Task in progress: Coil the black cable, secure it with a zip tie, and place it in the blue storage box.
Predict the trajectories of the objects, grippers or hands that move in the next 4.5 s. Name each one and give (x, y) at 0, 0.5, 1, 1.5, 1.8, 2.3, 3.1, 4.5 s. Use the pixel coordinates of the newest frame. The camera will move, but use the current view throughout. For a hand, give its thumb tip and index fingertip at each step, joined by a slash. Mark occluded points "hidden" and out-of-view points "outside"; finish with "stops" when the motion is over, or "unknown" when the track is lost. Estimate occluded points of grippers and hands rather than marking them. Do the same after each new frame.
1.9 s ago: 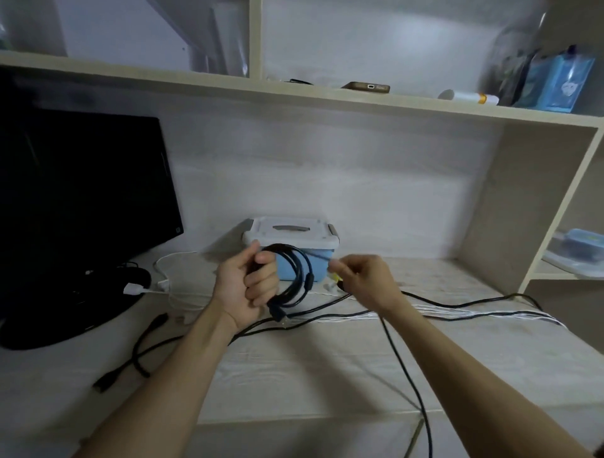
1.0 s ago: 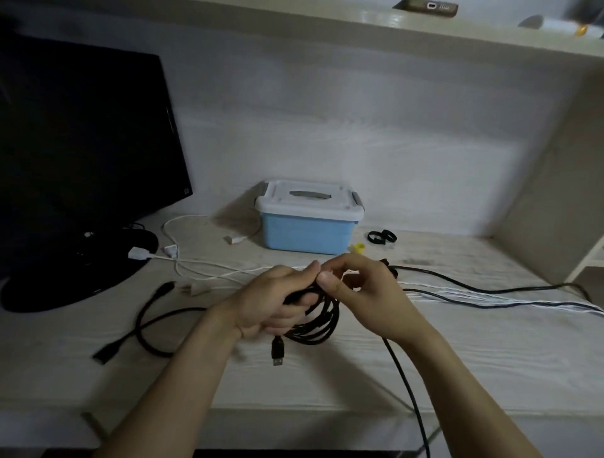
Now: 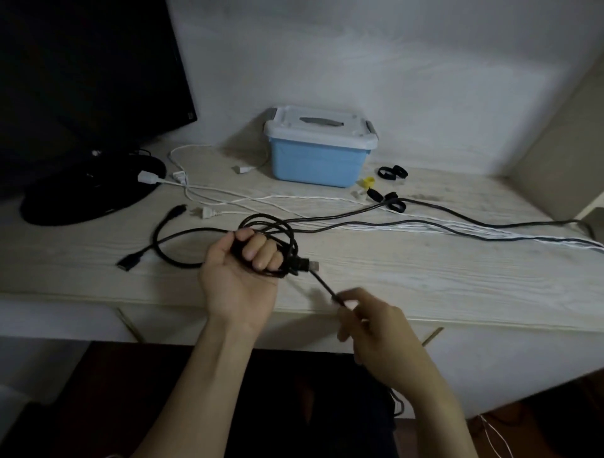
black USB cable: (268, 246) (318, 341) (267, 352) (262, 360) (248, 369) outside (269, 420) (298, 448)
left hand: (242, 231)/(247, 239) (342, 312)/(322, 344) (250, 311)/(237, 349) (231, 334)/(236, 361) (220, 342)/(237, 355) (296, 417)/outside (248, 366)/(255, 379) outside/(336, 429)
right hand: (341, 303)/(331, 299) (312, 353)/(332, 332) (306, 336)/(304, 346) (310, 401)/(292, 408) (300, 440)/(301, 456) (290, 454)/(315, 439) (284, 442)/(286, 446) (302, 390)/(306, 379)

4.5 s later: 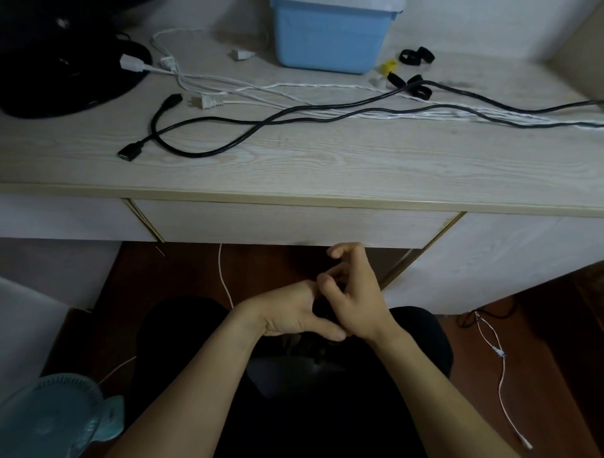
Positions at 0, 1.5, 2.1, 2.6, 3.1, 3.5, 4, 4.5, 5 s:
black USB cable: (321, 316) (348, 289) (371, 213) (352, 68) (342, 57) (334, 46) (326, 49) (314, 46) (319, 47)
black strap tie: (396, 80) (396, 80) (396, 80) (396, 80) (400, 71) (367, 27) (360, 37) (341, 54) (367, 35)
left hand: (343, 333)/(355, 302) (364, 263)/(360, 275) (367, 165)/(364, 201) (332, 32)/(338, 58) (321, 37)/(336, 65) (311, 12)/(332, 46) (332, 31)/(336, 60) (323, 49)/(323, 67) (338, 62)/(336, 58)
right hand: (322, 271)/(326, 263) (349, 233)/(355, 252) (381, 150)/(367, 170) (442, 66)/(436, 72) (396, 75)/(400, 84) (362, 28)/(372, 36) (353, 38)/(351, 43) (345, 56)/(342, 31) (352, 46)/(361, 41)

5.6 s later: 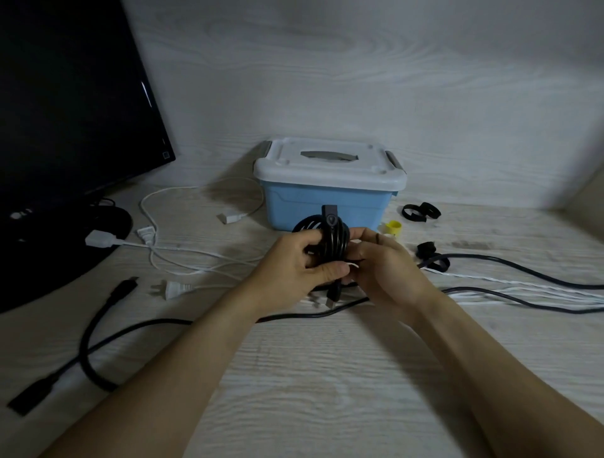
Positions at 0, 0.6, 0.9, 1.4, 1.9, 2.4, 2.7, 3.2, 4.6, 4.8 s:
black USB cable: (326, 242) (305, 232) (306, 235) (323, 259) (324, 257) (326, 262) (332, 263) (330, 269) (330, 245) (313, 233)
black strap tie: (363, 241) (334, 244) (339, 257) (337, 244) (340, 242) (344, 234) (344, 231) (343, 241) (337, 244) (314, 221)
left hand: (343, 267)/(347, 245) (325, 234)/(331, 233) (322, 241)/(329, 256) (337, 271)/(340, 272) (343, 272)/(334, 256) (341, 271)/(338, 253) (342, 270)/(333, 247) (335, 282)/(335, 262) (327, 247)/(332, 231) (307, 225)/(307, 208)
right hand: (345, 251)/(338, 240) (343, 250)/(339, 242) (336, 267)/(341, 264) (332, 255)/(336, 253) (335, 255)/(343, 254) (340, 239)/(345, 245) (339, 239)/(344, 250) (337, 247)/(346, 260) (357, 222)/(357, 211) (347, 233)/(348, 231)

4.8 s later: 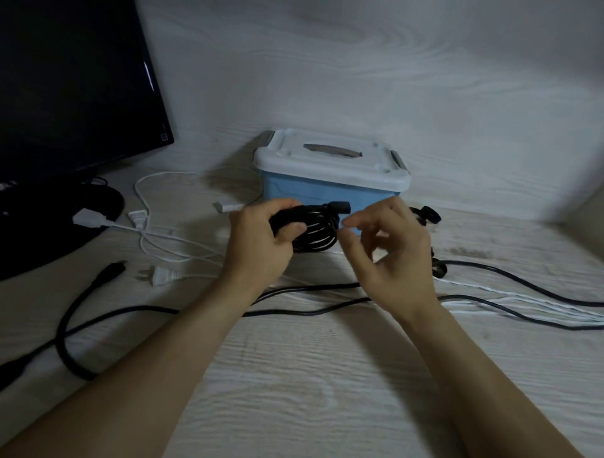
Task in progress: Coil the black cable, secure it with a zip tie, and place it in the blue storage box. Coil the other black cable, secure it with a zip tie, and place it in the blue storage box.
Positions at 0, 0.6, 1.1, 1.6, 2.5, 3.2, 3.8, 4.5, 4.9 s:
black USB cable: (310, 228) (324, 230) (331, 229) (329, 228) (327, 235) (330, 241) (216, 156) (238, 196) (246, 200)
black strap tie: (311, 215) (318, 223) (325, 223) (323, 224) (321, 215) (336, 211) hidden hidden hidden
left hand: (303, 219)/(305, 201) (320, 232)/(316, 215) (332, 234)/(323, 216) (329, 234)/(326, 216) (318, 220)/(322, 216) (329, 180)/(319, 219) (187, 116)/(189, 123) (260, 147)/(249, 164) (254, 138)/(245, 161)
right hand: (344, 230)/(346, 227) (329, 243)/(323, 248) (340, 235)/(335, 243) (340, 237)/(334, 242) (342, 230)/(353, 197) (365, 215)/(364, 201) (389, 154)/(401, 157) (394, 154)/(410, 162) (399, 160)/(408, 187)

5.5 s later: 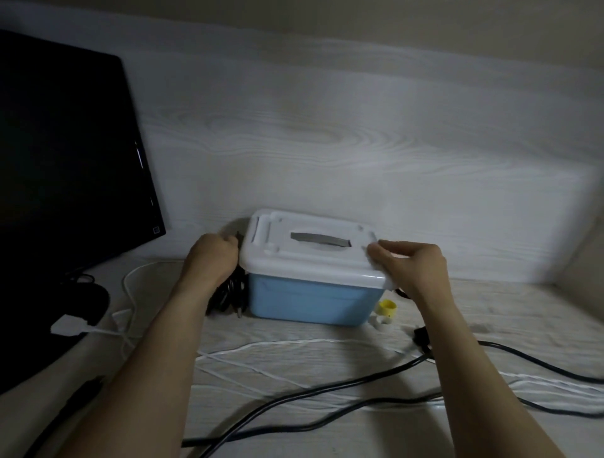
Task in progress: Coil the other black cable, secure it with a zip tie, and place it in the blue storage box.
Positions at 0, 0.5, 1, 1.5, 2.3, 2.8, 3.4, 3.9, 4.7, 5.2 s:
black USB cable: (230, 288) (195, 213) (281, 206) hidden hidden hidden hidden hidden hidden hidden
thick black cable: (514, 352) (514, 352) (514, 352) (514, 352) (514, 352) (514, 352) (408, 382) (410, 380) (373, 421) (338, 412)
black strap tie: (429, 286) (429, 286) (429, 286) (429, 286) (429, 286) (429, 286) (434, 283) (422, 282) (413, 294) (413, 294)
white box lid with handle: (319, 244) (307, 239) (392, 174) (386, 195) (509, 308) (525, 320) stops
left hand: (227, 238)/(228, 261) (197, 212)/(196, 197) (275, 234)/(297, 202) (317, 275)/(315, 265) (363, 266)/(363, 265) (406, 375)/(387, 360) (391, 396)/(369, 378) (392, 394)/(369, 377) (321, 422)/(312, 392) (213, 370)/(192, 380)
right hand: (371, 243)/(377, 243) (333, 272)/(332, 250) (426, 205)/(426, 198) (412, 221)/(420, 209) (560, 337)/(554, 317) (474, 314)/(467, 301) (452, 281)/(438, 271) (422, 286)/(419, 274) (407, 392)/(392, 374) (456, 376)/(460, 360)

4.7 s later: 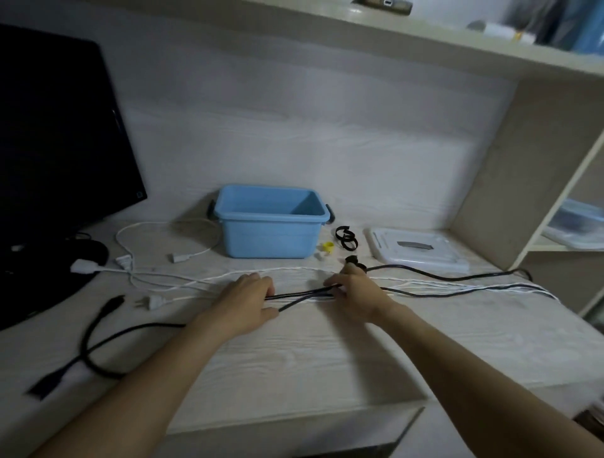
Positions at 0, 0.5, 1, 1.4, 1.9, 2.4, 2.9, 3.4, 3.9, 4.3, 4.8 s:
thick black cable: (307, 293) (282, 280) (390, 228) (497, 310) outside outside outside outside outside outside outside
left hand: (279, 309)/(273, 294) (208, 272)/(193, 283) (262, 170)/(216, 219) (296, 265)/(294, 296) (294, 372)/(329, 357) (307, 412)/(327, 435) (321, 453)/outside outside outside (230, 390)/(262, 365) (319, 450)/(335, 457)
right hand: (335, 292)/(327, 284) (358, 269)/(362, 263) (458, 266)/(457, 280) (549, 311)/(559, 329) (457, 363)/(477, 377) (555, 426)/outside outside outside (437, 385)/(430, 405) outside outside

